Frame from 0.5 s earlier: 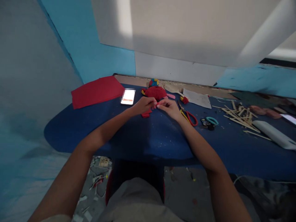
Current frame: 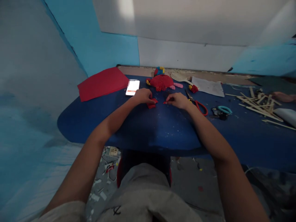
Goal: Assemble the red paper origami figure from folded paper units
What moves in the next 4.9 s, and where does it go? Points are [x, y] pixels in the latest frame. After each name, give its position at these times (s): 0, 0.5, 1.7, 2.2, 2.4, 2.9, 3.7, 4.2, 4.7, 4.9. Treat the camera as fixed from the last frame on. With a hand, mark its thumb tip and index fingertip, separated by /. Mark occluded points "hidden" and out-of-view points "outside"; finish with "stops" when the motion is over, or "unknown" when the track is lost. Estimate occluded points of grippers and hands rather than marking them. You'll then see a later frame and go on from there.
small red paper piece: [153, 102] [154, 101] [164, 93] [164, 94] [164, 94] [165, 88] [164, 89] [164, 94] [167, 89] [166, 91]
left hand: [154, 103]/[150, 101] [151, 101]/[150, 101] [163, 94]/[162, 90] [161, 96]/[161, 95] [161, 96]/[161, 96] [163, 87]/[162, 92] [162, 88]/[163, 89] [163, 94]/[163, 94] [165, 88]/[166, 88] [166, 90]/[165, 91]
right hand: [166, 103]/[166, 102] [166, 104]/[166, 102] [163, 93]/[164, 93] [163, 94]/[163, 94] [162, 94]/[165, 95] [167, 87]/[168, 84] [164, 92]/[163, 92] [163, 95]/[164, 94] [167, 86]/[167, 88] [166, 89]/[166, 91]

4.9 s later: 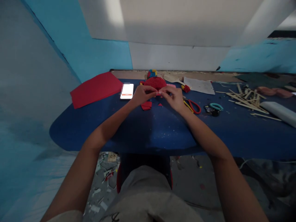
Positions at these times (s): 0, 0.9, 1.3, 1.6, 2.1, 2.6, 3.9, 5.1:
left hand: [159, 92]/[158, 93] [156, 92]/[155, 92] [153, 93]/[155, 95] [154, 90]/[155, 93] [154, 92]/[155, 95] [155, 99]/[155, 101] [156, 95]/[156, 99] [157, 96]/[157, 101]
right hand: [158, 91]/[159, 93] [160, 91]/[161, 90] [159, 94]/[157, 94] [159, 95]/[154, 95] [158, 94]/[158, 89] [158, 98]/[155, 96] [157, 94]/[159, 95] [158, 96]/[158, 96]

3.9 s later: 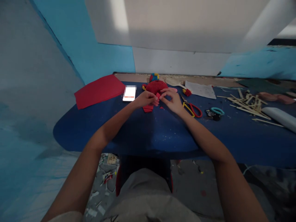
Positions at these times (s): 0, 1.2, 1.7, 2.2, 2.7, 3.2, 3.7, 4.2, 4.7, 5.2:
left hand: [158, 98]/[158, 102] [159, 99]/[159, 104] [158, 97]/[158, 99] [158, 93]/[157, 100] [157, 98]/[156, 101] [156, 96]/[156, 99] [157, 92]/[157, 97] [158, 95]/[156, 98] stops
right hand: [159, 97]/[161, 98] [160, 99]/[159, 99] [162, 92]/[161, 95] [160, 100]/[161, 96] [160, 101]/[161, 97] [159, 101]/[161, 95] [158, 98]/[162, 91] [158, 102]/[161, 95] [157, 101]/[159, 100] [157, 99]/[159, 99]

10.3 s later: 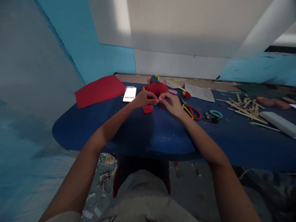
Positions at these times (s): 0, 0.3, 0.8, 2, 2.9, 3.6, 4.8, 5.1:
small red paper piece: [158, 101] [158, 99] [158, 99] [156, 99] [156, 103] [154, 106] [161, 98] [161, 98]
left hand: [158, 101]/[158, 102] [156, 98]/[156, 100] [157, 98]/[157, 100] [155, 94]/[155, 99] [159, 101]/[155, 104] [156, 106]/[152, 109] [162, 98]/[162, 96] [161, 97]/[161, 96]
right hand: [159, 99]/[159, 101] [158, 100]/[158, 100] [158, 98]/[158, 99] [156, 102]/[156, 97] [158, 103]/[157, 104] [157, 107]/[154, 106] [160, 98]/[160, 98] [159, 99]/[158, 99]

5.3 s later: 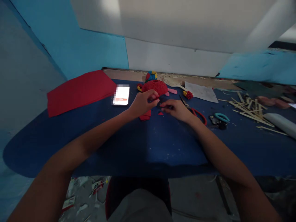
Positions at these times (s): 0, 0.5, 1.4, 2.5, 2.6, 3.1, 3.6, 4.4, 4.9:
small folded red paper unit: [161, 113] [160, 100] [159, 104] [161, 108] [161, 108] [161, 107] stops
small red paper piece: [156, 99] [154, 104] [155, 105] [157, 108] [157, 108] [158, 107] stops
left hand: [158, 101]/[158, 99] [154, 103]/[155, 102] [155, 104]/[155, 103] [158, 108]/[159, 107] [158, 108]/[160, 107] [157, 107]/[160, 108] [156, 107]/[158, 108] [156, 106]/[159, 105] [157, 107]/[161, 104]
right hand: [160, 110]/[158, 108] [160, 103]/[156, 100] [159, 105]/[160, 103] [161, 110]/[161, 111] [160, 110]/[160, 110] [161, 109]/[162, 109] [161, 109]/[162, 108] [162, 108]/[161, 107] [161, 106]/[163, 105]

